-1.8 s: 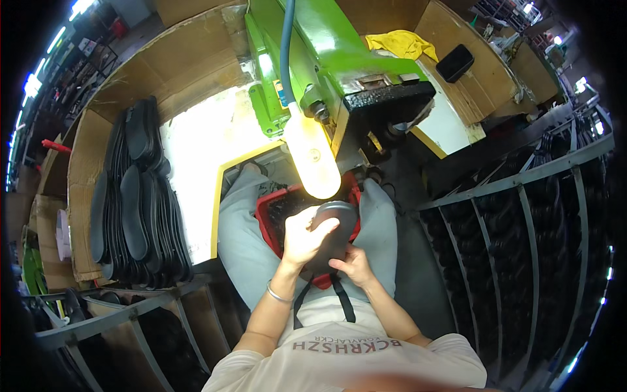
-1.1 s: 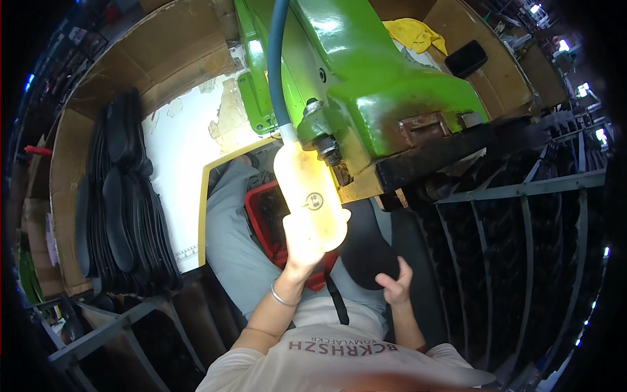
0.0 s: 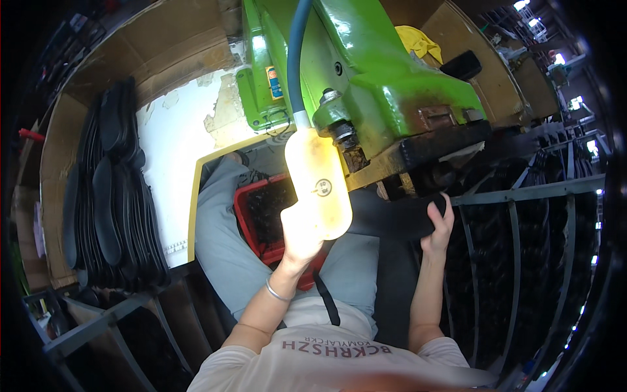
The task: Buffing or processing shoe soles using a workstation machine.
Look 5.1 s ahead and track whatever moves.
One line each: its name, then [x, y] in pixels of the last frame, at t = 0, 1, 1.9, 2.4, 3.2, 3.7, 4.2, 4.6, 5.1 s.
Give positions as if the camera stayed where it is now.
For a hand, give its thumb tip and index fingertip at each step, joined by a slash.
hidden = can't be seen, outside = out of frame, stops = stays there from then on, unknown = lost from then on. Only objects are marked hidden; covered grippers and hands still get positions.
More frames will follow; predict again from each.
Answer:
black shoe sole: [382, 215] [294, 243] [372, 231] [363, 212] [356, 247] [379, 222] [311, 229] [315, 226] [299, 227]
left hand: [331, 210]/[330, 198] [253, 263]/[247, 249] [337, 217]/[334, 204] [314, 214]/[309, 201] [342, 212]/[342, 206] [327, 211]/[323, 202] [280, 222]/[274, 203] [288, 233]/[274, 217] [273, 220]/[262, 204]
right hand: [430, 205]/[433, 191] [338, 201]/[342, 183] [398, 274]/[401, 254] [412, 197]/[413, 185] [351, 279]/[353, 258] [425, 220]/[431, 207] [389, 193]/[395, 178] [391, 200]/[402, 176] [376, 194]/[385, 175]

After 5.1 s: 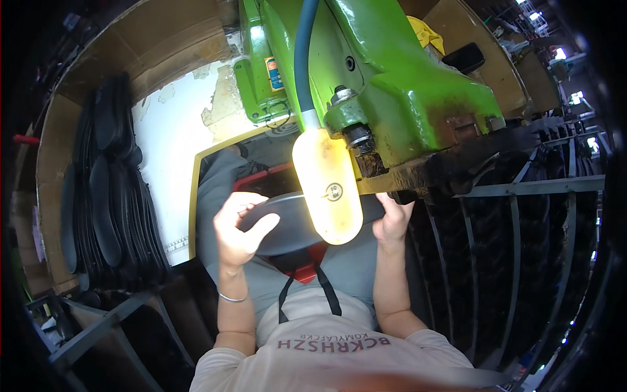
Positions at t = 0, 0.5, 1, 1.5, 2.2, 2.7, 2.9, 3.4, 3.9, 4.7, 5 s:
black shoe sole: [302, 222] [331, 219] [301, 227] [316, 242] hidden hidden hidden hidden hidden hidden hidden
black shoe sole: [112, 113] [112, 113] [112, 113] [112, 113] [94, 124] [282, 240] [337, 241] [362, 234] [376, 204] [370, 203] [318, 221]
left hand: [274, 216]/[263, 200] [322, 222]/[308, 208] [270, 225]/[261, 210] [306, 268]/[291, 265] [110, 122]/[90, 125] [269, 272]/[260, 245] [314, 226]/[305, 204] [337, 205]/[335, 203] [335, 207]/[327, 188] [318, 204]/[314, 194] [275, 226]/[272, 214]
right hand: [380, 188]/[389, 169] [412, 173]/[415, 157] [367, 186]/[377, 167] [322, 203]/[335, 182] [411, 124]/[409, 111] [342, 198]/[334, 187] [353, 244]/[354, 229] [368, 268]/[373, 242] [429, 185]/[436, 166] [423, 177]/[432, 159] [392, 193]/[399, 169]

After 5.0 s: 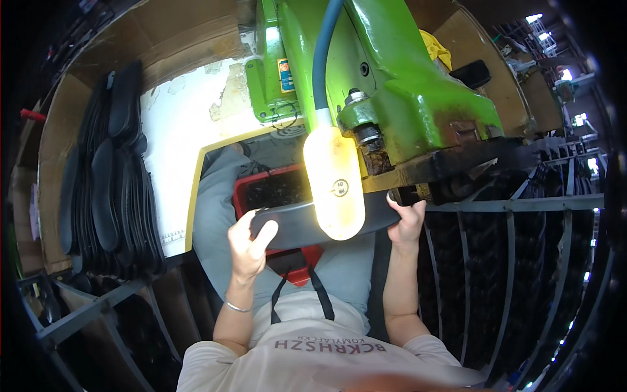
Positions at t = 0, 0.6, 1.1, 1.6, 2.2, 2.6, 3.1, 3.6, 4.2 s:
black shoe sole: [318, 221] [324, 254] [365, 237] [369, 217] [293, 235] [340, 243] [345, 232] [351, 234] [383, 221]
left hand: [274, 225]/[272, 213] [330, 222]/[329, 206] [328, 215]/[328, 205] [318, 208]/[317, 194] [240, 240]/[235, 231] [335, 276]/[333, 266] [345, 213]/[342, 205] [341, 210]/[341, 203] [325, 210]/[318, 196]
right hand: [391, 200]/[400, 177] [345, 198]/[352, 180] [385, 274]/[388, 258] [429, 171]/[431, 153] [349, 196]/[351, 185] [340, 196]/[345, 188] [364, 197]/[383, 190] [336, 255]/[346, 235] [420, 224]/[426, 213]

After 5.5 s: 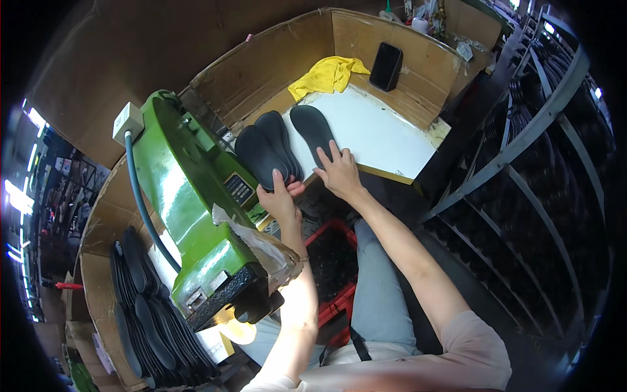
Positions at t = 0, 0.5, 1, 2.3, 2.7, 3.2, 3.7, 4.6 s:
black shoe sole: [313, 132] [302, 140] hidden hidden hidden hidden hidden hidden
black shoe sole: [152, 331] [152, 331] [152, 342] [345, 306] [336, 281] [292, 311] [301, 328] [345, 278]
left hand: [279, 170]/[277, 174] [265, 210]/[262, 203] [178, 349]/[166, 353] [324, 291]/[315, 278] [304, 298]/[301, 287] [271, 319]/[268, 311] [314, 317]/[310, 306] [315, 290]/[311, 280]
right hand: [319, 171]/[322, 150] [310, 178]/[314, 154] [341, 246]/[343, 230] [383, 327]/[382, 297] [403, 239]/[401, 213] [362, 250]/[356, 231] [312, 281]/[308, 262] [402, 207]/[397, 195]

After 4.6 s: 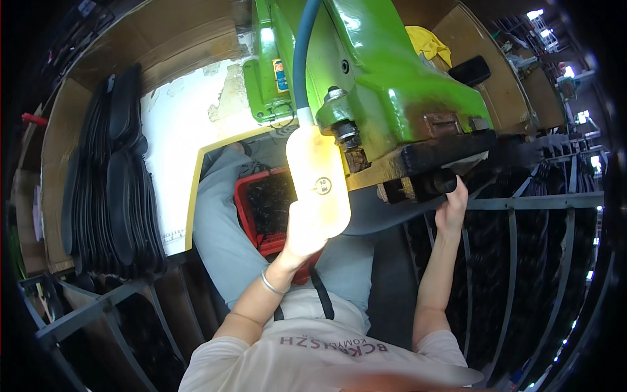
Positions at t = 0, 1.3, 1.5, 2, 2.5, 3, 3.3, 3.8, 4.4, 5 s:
black shoe sole: [382, 211] [318, 227] [303, 225] [309, 238] [309, 224] [306, 237] [319, 226] [313, 236] [392, 91] [357, 56]
black shoe sole: [120, 206] [120, 206] [120, 206] [120, 206] [120, 206] [120, 206] [120, 206] [120, 206] [120, 206] [133, 209]
left hand: [338, 209]/[337, 197] [305, 213]/[287, 205] [291, 198]/[270, 193] [298, 245]/[281, 243] [310, 200]/[291, 195] [299, 229]/[279, 232] [309, 201]/[301, 192] [297, 231]/[279, 232] [134, 248]/[118, 246] [135, 262]/[125, 253]
right hand: [445, 179]/[444, 167] [386, 178]/[389, 166] [377, 185]/[382, 180] [345, 195]/[352, 185] [364, 194]/[376, 187] [339, 203]/[354, 190] [366, 194]/[372, 185] [316, 205]/[338, 195] [418, 137]/[415, 124] [332, 149]/[331, 138]

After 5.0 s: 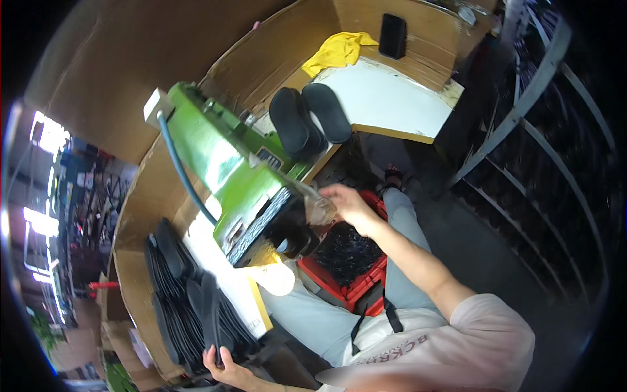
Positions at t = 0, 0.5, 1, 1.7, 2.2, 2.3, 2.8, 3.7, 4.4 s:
black shoe sole: [210, 316] [373, 267] [380, 256] [359, 240] [331, 282] [339, 283] [362, 269] [350, 278] [349, 270]
left hand: [225, 349]/[216, 346] [349, 260]/[346, 240] [354, 243]/[339, 229] [314, 264]/[314, 257] [317, 305]/[317, 298] [339, 306]/[337, 294] [354, 253]/[350, 244] [336, 275]/[333, 282] [321, 255]/[326, 252]
right hand: [323, 202]/[321, 192] [405, 275]/[400, 259] [411, 272]/[410, 255] [389, 179]/[384, 154] [336, 242]/[331, 221] [334, 246]/[328, 225] [368, 274]/[367, 246] [346, 239]/[344, 222] [356, 219]/[357, 211]

